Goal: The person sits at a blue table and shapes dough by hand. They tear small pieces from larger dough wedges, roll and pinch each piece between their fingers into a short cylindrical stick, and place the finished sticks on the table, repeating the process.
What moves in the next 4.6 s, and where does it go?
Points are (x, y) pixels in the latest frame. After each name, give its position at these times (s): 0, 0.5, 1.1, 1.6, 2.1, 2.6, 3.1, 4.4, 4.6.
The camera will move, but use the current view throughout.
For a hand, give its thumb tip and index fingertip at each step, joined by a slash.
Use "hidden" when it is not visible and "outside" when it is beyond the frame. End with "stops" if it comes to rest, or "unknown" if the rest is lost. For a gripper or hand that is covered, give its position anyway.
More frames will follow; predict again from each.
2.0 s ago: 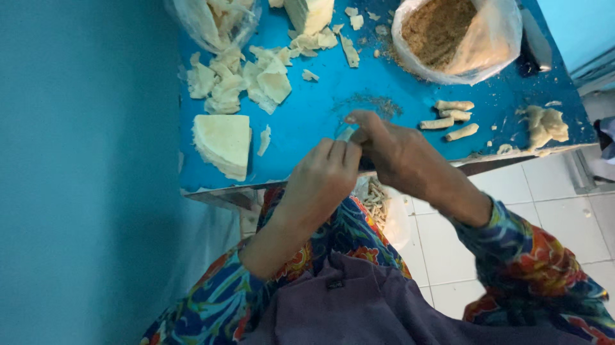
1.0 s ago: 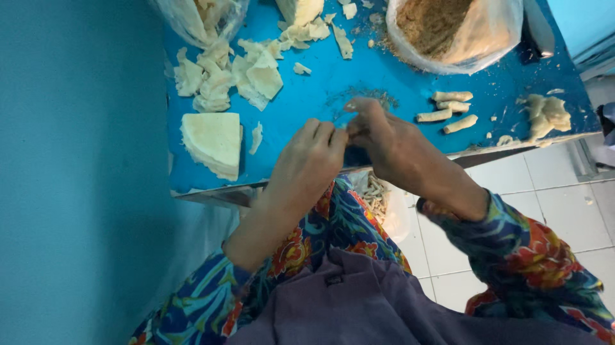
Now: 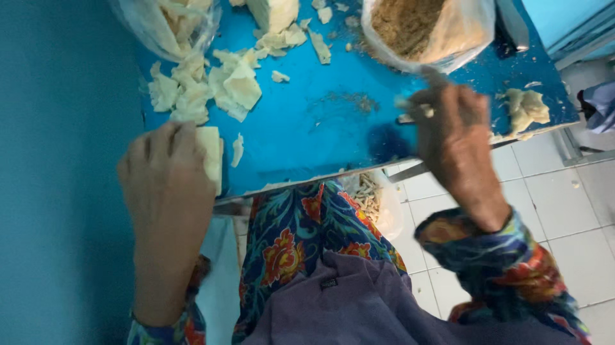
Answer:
thin pale dough wrapper: hidden hidden (360, 83) (339, 138) (339, 90) (334, 152) stops
left hand: (198, 148)/(190, 122) (197, 128)/(187, 114) (202, 133)/(206, 119) (334, 161)/(330, 141) (324, 93)/(325, 82) (313, 168)/(325, 152) (301, 174)/(312, 159) (312, 181)/(325, 162) (311, 182)/(324, 163)
right hand: (408, 114)/(422, 77) (247, 170)/(245, 113) (366, 78)/(379, 32) (360, 150)/(354, 112) (358, 80)/(355, 34) (521, 152)/(501, 132) (531, 164)/(502, 139) (369, 141)/(331, 125) (368, 139)/(345, 120)

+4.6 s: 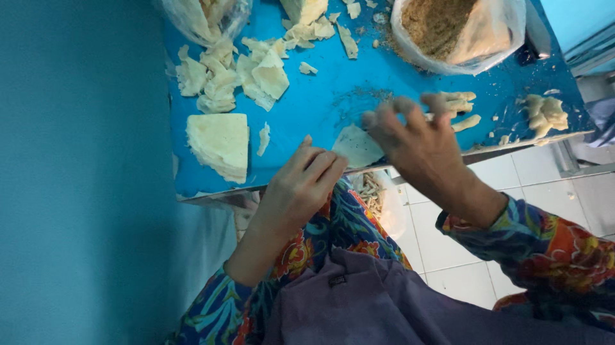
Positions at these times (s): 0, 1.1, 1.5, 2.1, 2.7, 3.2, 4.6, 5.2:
pinch of brown filling: hidden hidden hidden hidden hidden (414, 31) (353, 151) (356, 149)
left hand: (327, 176)/(342, 158) (314, 171)/(330, 159) (315, 169)/(330, 158) (316, 169)/(330, 157) (315, 164)/(333, 154) (321, 175)/(337, 156) (325, 167)/(334, 154) (332, 162)/(339, 153)
right hand: (385, 137)/(364, 116) (494, 196)/(490, 173) (474, 180)/(514, 139) (488, 180)/(524, 144) (434, 38)/(431, 7) (413, 42)/(414, 10) (368, 151)/(370, 137) (387, 144)/(378, 115)

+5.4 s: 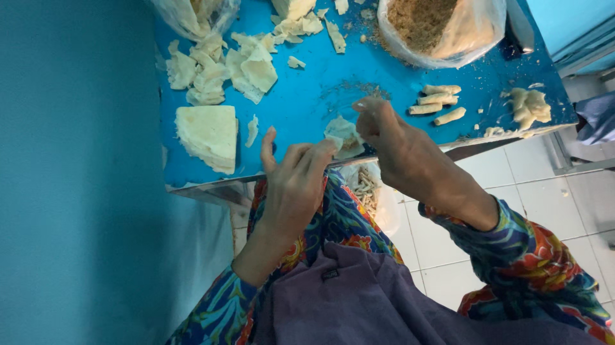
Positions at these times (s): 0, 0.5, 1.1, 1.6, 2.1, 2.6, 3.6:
thin pale dough wrapper: (344, 139) (341, 134) (336, 131) (338, 133) (342, 136) (339, 123) (437, 109)
left hand: (323, 159)/(333, 145) (333, 147)/(338, 144) (327, 147)/(332, 142) (326, 127)/(329, 135) (323, 135)/(326, 134) (348, 137)/(332, 103) (217, 123)/(211, 119)
right hand: (380, 142)/(362, 108) (352, 162)/(343, 117) (363, 144)/(345, 104) (346, 130)/(336, 83) (352, 138)/(346, 94) (361, 145)/(345, 104) (449, 112)/(446, 69)

